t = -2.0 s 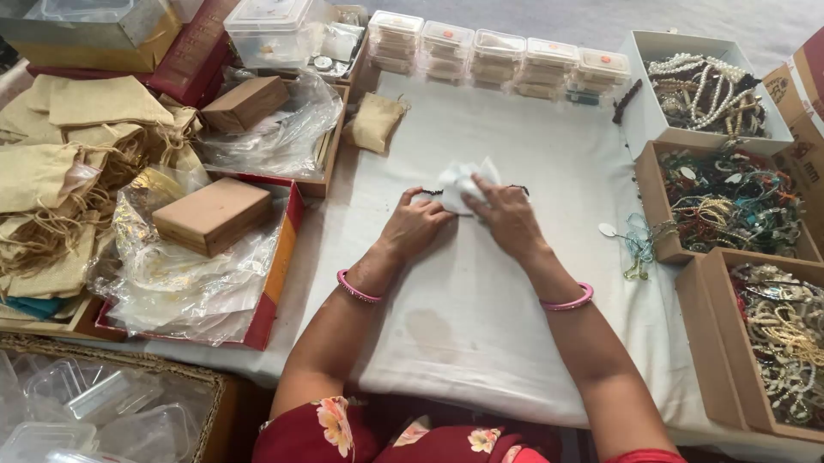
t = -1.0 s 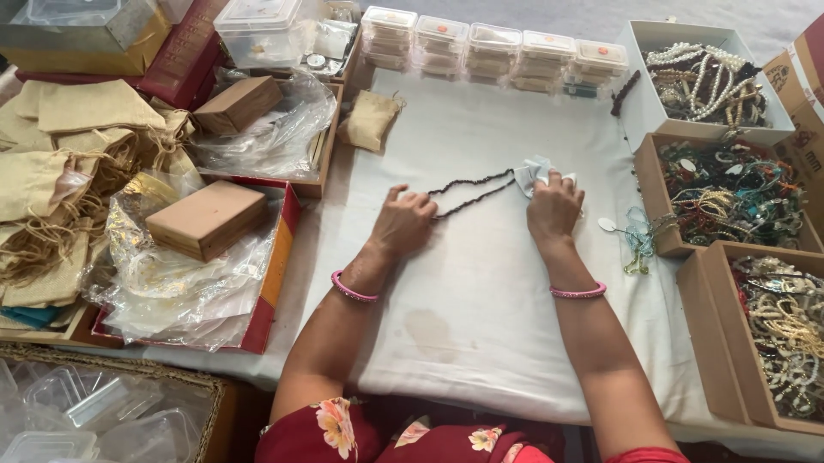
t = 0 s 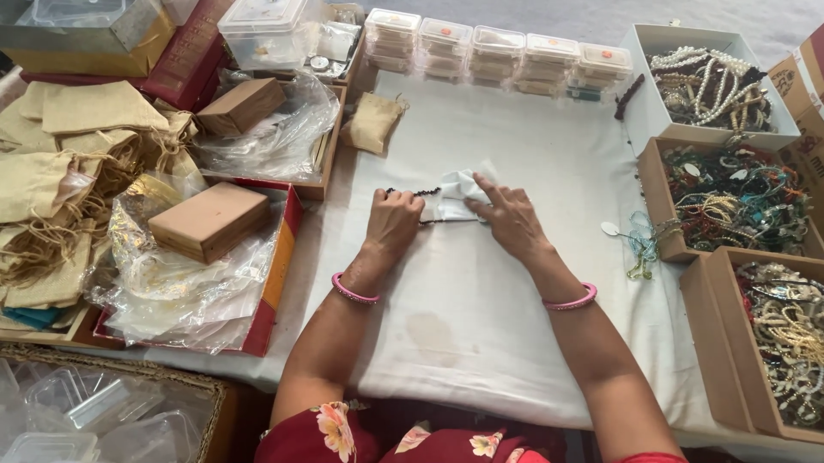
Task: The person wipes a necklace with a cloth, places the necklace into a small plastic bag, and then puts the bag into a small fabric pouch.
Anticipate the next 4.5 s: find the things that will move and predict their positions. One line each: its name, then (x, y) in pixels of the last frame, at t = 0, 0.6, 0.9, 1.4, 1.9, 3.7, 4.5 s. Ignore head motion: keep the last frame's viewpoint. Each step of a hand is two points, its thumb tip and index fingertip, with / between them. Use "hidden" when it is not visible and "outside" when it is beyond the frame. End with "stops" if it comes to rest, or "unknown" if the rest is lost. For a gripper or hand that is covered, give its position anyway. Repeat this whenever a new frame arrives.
dark beaded necklace: (433, 201) (428, 202) (471, 200) (468, 207) (531, 198) (478, 192) (478, 192)
white wiping cloth: (463, 194) (490, 183) (540, 178) (519, 171) (465, 189) (537, 156) (536, 167)
left hand: (412, 204)/(414, 211) (448, 223)/(458, 223) (448, 232)/(448, 237) (450, 241)/(450, 235) (454, 234)/(453, 226) (461, 430)/(474, 416) (485, 401)/(482, 387)
right hand: (488, 206)/(468, 202) (497, 206)/(469, 195) (539, 194)/(540, 192) (500, 192)/(518, 183) (462, 218)/(459, 194) (547, 177)/(538, 161) (548, 182)/(537, 170)

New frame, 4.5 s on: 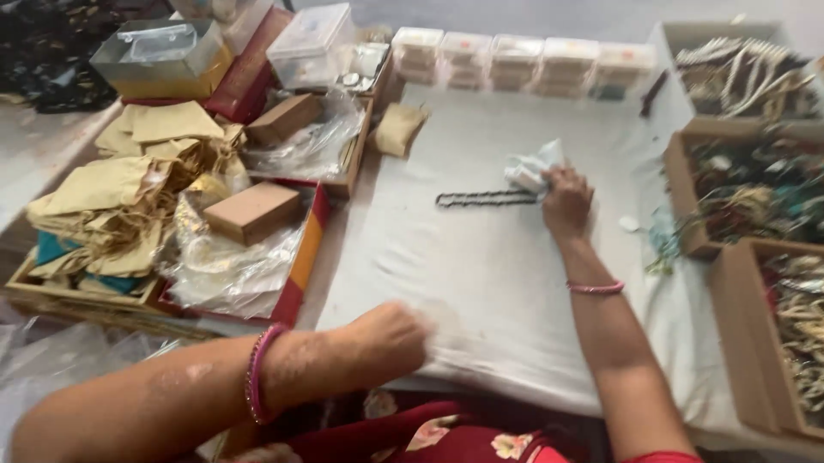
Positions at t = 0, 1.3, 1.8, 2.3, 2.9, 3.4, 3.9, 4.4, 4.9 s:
dark beaded necklace: (487, 198) (539, 196) (484, 195) (478, 196) (465, 198) (493, 191) (488, 197) (476, 203) (475, 200)
white wiping cloth: (534, 168) (471, 190) (529, 157) (528, 170) (484, 173) (581, 175) (576, 186) stops
left hand: (458, 378)/(456, 366) (442, 197)/(434, 190) (450, 191)/(438, 190) (439, 197)/(431, 192) (442, 197)/(434, 194) (447, 196)/(432, 191) (472, 195)/(475, 200) (465, 208)/(475, 177) (469, 193)/(481, 195)
right hand: (555, 184)/(544, 173) (485, 211)/(463, 198) (536, 176)/(536, 166) (534, 189)/(540, 182) (494, 201)/(489, 194) (546, 178)/(556, 157) (485, 199)/(489, 190) (479, 217)/(470, 212) (485, 209)/(486, 206)

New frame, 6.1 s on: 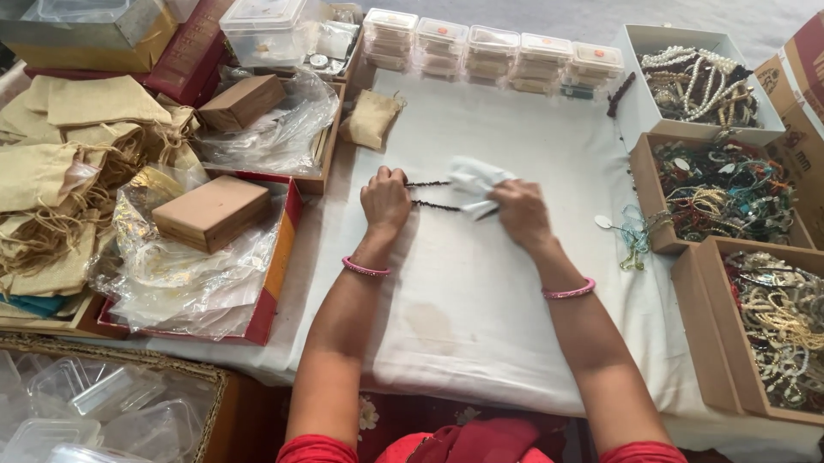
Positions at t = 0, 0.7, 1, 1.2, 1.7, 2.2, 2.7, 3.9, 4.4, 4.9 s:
dark beaded necklace: (435, 194) (441, 191) (471, 188) (444, 191) (462, 186) (527, 183) (486, 187) (468, 191) stops
white wiping cloth: (479, 184) (478, 174) (537, 156) (477, 152) (529, 162) (469, 164) (476, 162) (512, 163) (517, 162) (478, 176)
left hand: (402, 184)/(403, 181) (419, 188)/(412, 185) (418, 190)/(415, 184) (418, 191)/(415, 187) (419, 188)/(414, 183) (425, 192)/(414, 188) (455, 198)/(438, 159) (432, 193)/(426, 177) (431, 194)/(428, 179) (439, 197)/(439, 197)
right hand: (500, 196)/(489, 197) (466, 204)/(468, 177) (528, 176)/(532, 164) (472, 200)/(478, 167) (513, 180)/(519, 164) (464, 200)/(465, 171) (492, 193)/(492, 179) (501, 190)/(502, 164) (499, 185)/(509, 171) (497, 189)/(474, 179)

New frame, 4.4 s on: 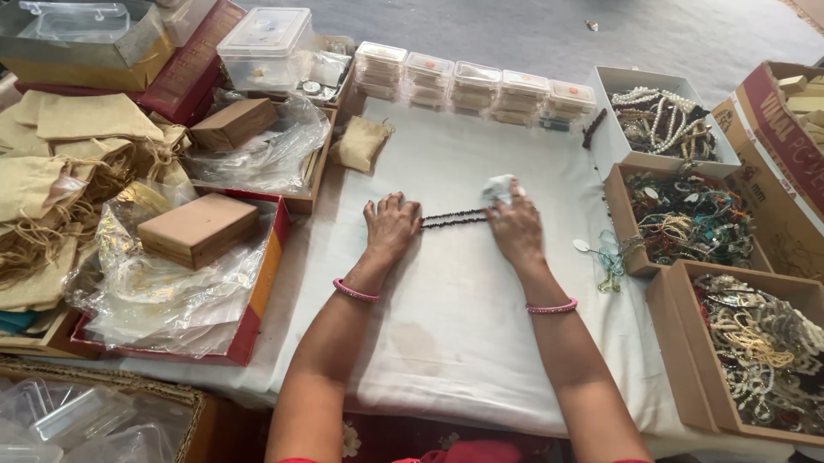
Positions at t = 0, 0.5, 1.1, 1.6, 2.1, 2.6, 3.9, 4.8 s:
dark beaded necklace: (455, 219) (450, 220) (502, 218) (443, 219) (454, 213) (448, 213) (474, 221) (517, 222)
white wiping cloth: (502, 192) (466, 203) (447, 218) (481, 216) (514, 196) (502, 198) (530, 203) (449, 216)
left hand: (420, 220)/(417, 205) (428, 222)/(428, 222) (415, 216)/(415, 215) (406, 214)/(406, 211) (406, 215)/(407, 212) (418, 228)/(408, 221) (427, 233)/(428, 228) (427, 231)/(416, 226)
right hand: (485, 213)/(494, 200) (483, 216)/(462, 206) (460, 223)/(447, 219) (499, 211)/(497, 213) (522, 202)/(521, 199) (506, 208)/(504, 205) (533, 208)/(530, 208) (471, 215)/(462, 205)

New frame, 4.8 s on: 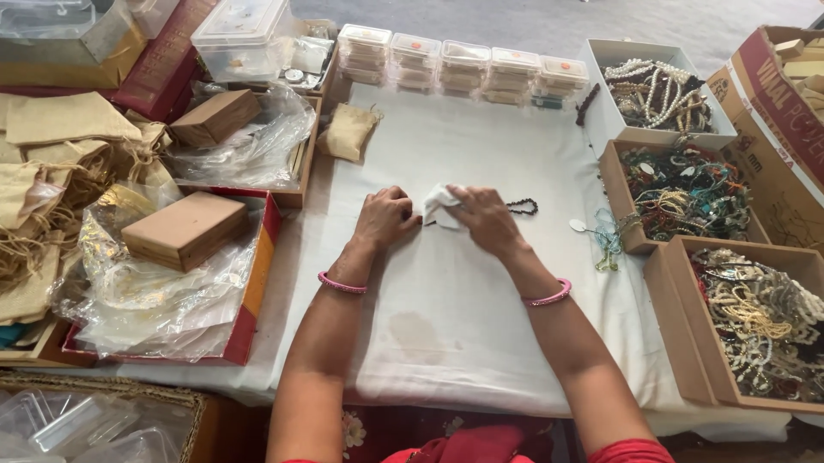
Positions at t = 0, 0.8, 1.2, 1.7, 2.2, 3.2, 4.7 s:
dark beaded necklace: (512, 207) (481, 212) (455, 209) (449, 221) (451, 218) (433, 210) (441, 220)
white wiping cloth: (442, 206) (575, 195) stops
left hand: (421, 220)/(410, 216) (432, 201)/(427, 201) (435, 192)/(447, 194) (438, 197)/(444, 212) (436, 194)/(448, 198) (428, 202)/(440, 189) (441, 206)/(445, 213)
right hand: (465, 202)/(456, 192) (445, 211)/(446, 196) (449, 214)/(455, 212) (452, 206)/(459, 203) (438, 224)/(441, 205) (445, 224)/(440, 219) (453, 205)/(461, 203)

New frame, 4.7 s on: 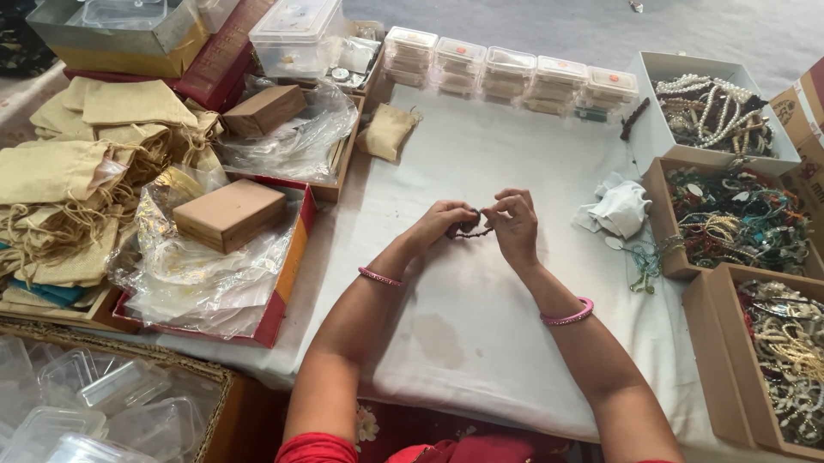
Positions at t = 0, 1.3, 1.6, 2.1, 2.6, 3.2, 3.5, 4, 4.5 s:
dark beaded necklace: (471, 225) (462, 215) (467, 215) (471, 206) (481, 215) stops
left hand: (472, 211)/(475, 218) (472, 222)/(470, 220) (469, 219)/(468, 214) (472, 207)/(471, 203) (476, 218)/(473, 208) (264, 122)/(260, 126) (214, 147)/(202, 140) (209, 146)/(204, 152) (192, 130)/(195, 136)
right hand: (484, 210)/(492, 209) (476, 215)/(477, 209) (478, 212)/(473, 208) (493, 194)/(475, 195) (501, 193)/(464, 194) (507, 194)/(484, 194) (501, 197)/(484, 196) stops

